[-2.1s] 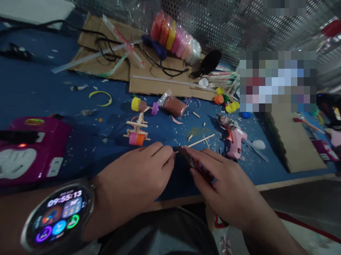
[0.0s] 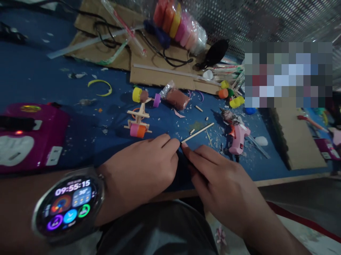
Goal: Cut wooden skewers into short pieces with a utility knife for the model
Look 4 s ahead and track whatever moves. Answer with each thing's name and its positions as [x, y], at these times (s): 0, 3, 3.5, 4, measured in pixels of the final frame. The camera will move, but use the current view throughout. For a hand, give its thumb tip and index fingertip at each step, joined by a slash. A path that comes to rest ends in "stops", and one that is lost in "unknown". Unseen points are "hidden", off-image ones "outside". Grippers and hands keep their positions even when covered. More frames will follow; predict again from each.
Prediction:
red and black utility knife: [195, 167] [205, 168] stops
left hand: [167, 163]/[170, 158] [172, 160]/[169, 158] [172, 157]/[169, 157] [168, 150]/[165, 154]

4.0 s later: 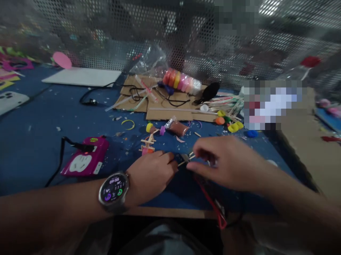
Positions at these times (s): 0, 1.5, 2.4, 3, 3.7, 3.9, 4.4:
red and black utility knife: [205, 188] [226, 173] [219, 163] [219, 166] [203, 157] [207, 155] [204, 162]
wooden skewer: [189, 159] [208, 196] [199, 171] [177, 144] [178, 152] stops
left hand: [172, 169]/[170, 172] [195, 147]/[191, 156] [212, 185]/[203, 182] [185, 139]/[187, 155] [188, 148]/[187, 157] [187, 148]/[187, 155] [194, 153]/[187, 163]
right hand: [187, 169]/[193, 159] [210, 170]/[207, 161] [200, 170]/[206, 153] [208, 154]/[191, 153] [194, 167]/[190, 144] [199, 163]/[198, 145] [201, 170]/[188, 147]

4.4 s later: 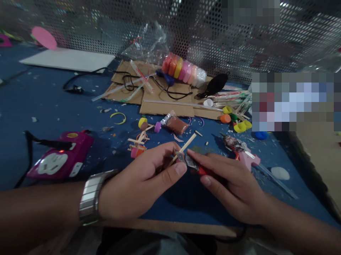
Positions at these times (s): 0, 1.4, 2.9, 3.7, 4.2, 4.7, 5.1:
wooden skewer: [173, 160] [172, 162] [172, 163] [170, 151] stops
left hand: [192, 162]/[183, 172] [194, 167]/[180, 178] [190, 170]/[180, 184] [179, 154]/[173, 172] [180, 154]/[174, 171] [180, 156]/[177, 171] [179, 154]/[178, 168]

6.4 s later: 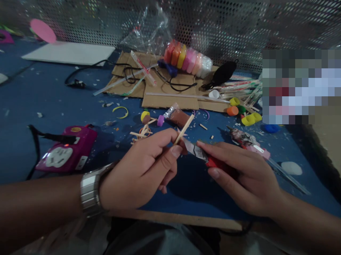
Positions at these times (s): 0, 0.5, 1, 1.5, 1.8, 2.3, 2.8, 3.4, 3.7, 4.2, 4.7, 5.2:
wooden skewer: [175, 144] [177, 145] [180, 147] [183, 150] [180, 147] [183, 150] [176, 146] [177, 146] [179, 149] [183, 153] [185, 154] [178, 148]
left hand: [188, 148]/[182, 160] [187, 146]/[185, 162] [188, 151]/[184, 166] [188, 153]/[179, 172] [186, 151]/[185, 164] [188, 153]/[189, 166] [183, 147]/[183, 162] [184, 148]/[179, 164] [185, 151]/[180, 168] [188, 158]/[182, 176] [190, 154]/[186, 174] [186, 146]/[182, 169]

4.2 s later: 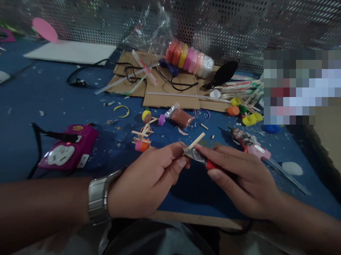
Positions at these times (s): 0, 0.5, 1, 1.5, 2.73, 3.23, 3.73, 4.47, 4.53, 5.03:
red and black utility knife: [212, 165] [214, 164] [214, 161] [213, 167] [202, 171] [205, 173] [207, 177] [213, 162] stops
wooden skewer: [184, 152] [186, 152] [180, 147] [184, 153] [179, 150] [178, 148] [182, 152] [176, 156] [176, 157] [181, 164]
left hand: [190, 157]/[183, 175] [192, 153]/[187, 173] [187, 145]/[184, 168] [191, 155]/[187, 174] [184, 148]/[173, 177] [184, 146]/[166, 174] [188, 150]/[174, 174] [191, 152]/[182, 169] [189, 154]/[182, 170] [194, 160]/[189, 184]
right hand: [209, 170]/[191, 149] [210, 171]/[192, 146] [211, 168]/[194, 143] [210, 172]/[192, 146] [203, 186]/[190, 149] unknown

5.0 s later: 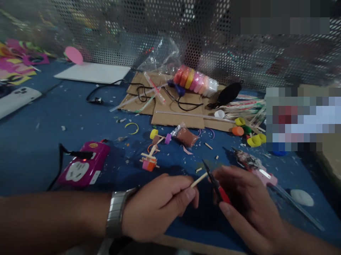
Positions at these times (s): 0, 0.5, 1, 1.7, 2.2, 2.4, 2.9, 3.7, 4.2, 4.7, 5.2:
red and black utility knife: [220, 190] [219, 171] [218, 176] [205, 172] [200, 172] [200, 171] [200, 172] [201, 172] [200, 172] [202, 171] [231, 230]
wooden skewer: [188, 189] [192, 194] [142, 159] [141, 157] [140, 153] [140, 153] [139, 153] [139, 153] [139, 153] [134, 148] [172, 199]
left hand: [200, 187]/[194, 210] [197, 196]/[194, 216] [136, 167]/[146, 162] [131, 158]/[144, 156] [131, 154]/[143, 155] [130, 155]/[143, 155] [132, 155]/[144, 154] [131, 154]/[144, 154] [131, 155]/[143, 154] [127, 155]/[144, 150] [165, 201]/[170, 201]
right hand: [225, 203]/[222, 171] [220, 182]/[221, 151] [215, 181]/[219, 153] [200, 169]/[206, 143] [197, 171]/[202, 145] [197, 172]/[203, 145] [196, 172]/[203, 145] [197, 172]/[203, 146] [196, 172]/[202, 147] [197, 170]/[203, 147] [230, 220]/[220, 188]

